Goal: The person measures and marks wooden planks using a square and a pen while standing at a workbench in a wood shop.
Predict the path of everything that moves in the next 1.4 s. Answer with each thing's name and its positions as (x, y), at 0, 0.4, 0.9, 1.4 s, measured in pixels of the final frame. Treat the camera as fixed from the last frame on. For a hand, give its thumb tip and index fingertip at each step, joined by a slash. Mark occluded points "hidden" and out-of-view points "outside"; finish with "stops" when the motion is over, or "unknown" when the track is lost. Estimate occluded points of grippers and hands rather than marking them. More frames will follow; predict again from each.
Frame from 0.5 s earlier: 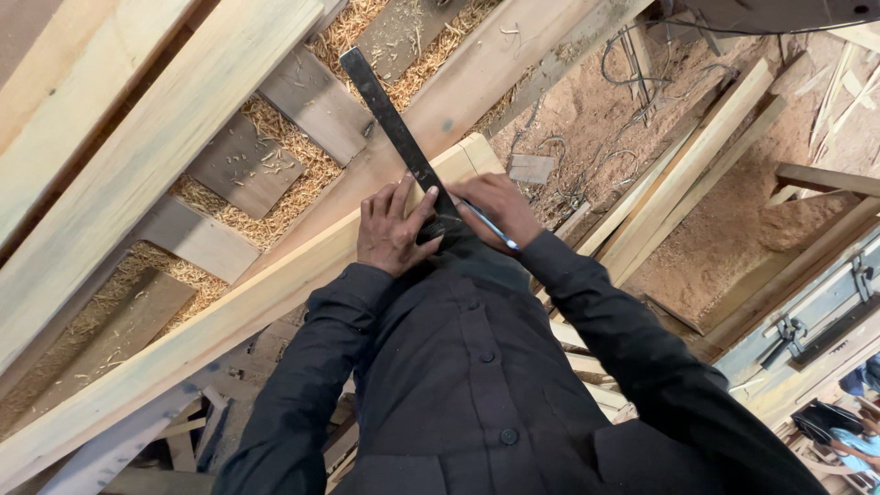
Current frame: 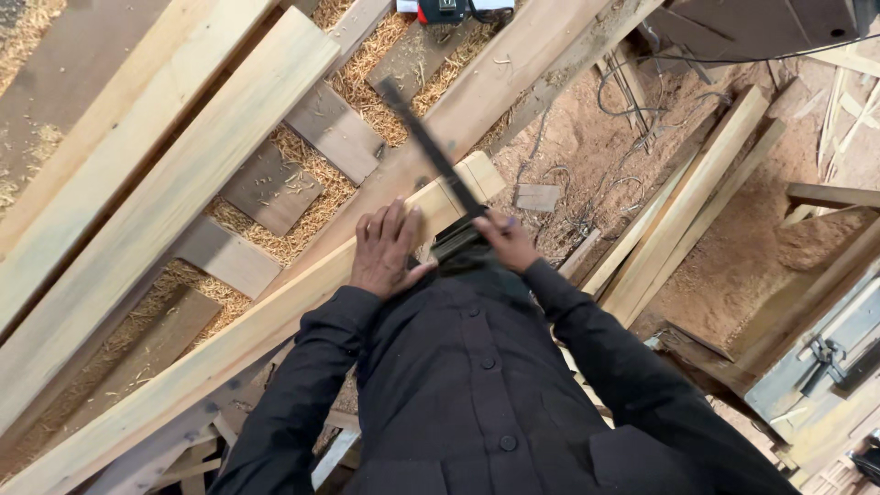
black metal try square: (440, 162) (432, 146) (368, 111) (366, 99)
blue and white pen: (506, 227) (511, 225) (449, 183) (453, 179)
long pale wooden plank: (250, 334) (224, 332) (239, 281) (254, 257)
left hand: (427, 262)/(417, 209) (362, 246)/(360, 201) (406, 212)/(403, 164) (408, 197)/(404, 156)
right hand: (480, 221)/(479, 229) (478, 221)/(468, 218) (426, 182)/(419, 188) (442, 171)/(432, 149)

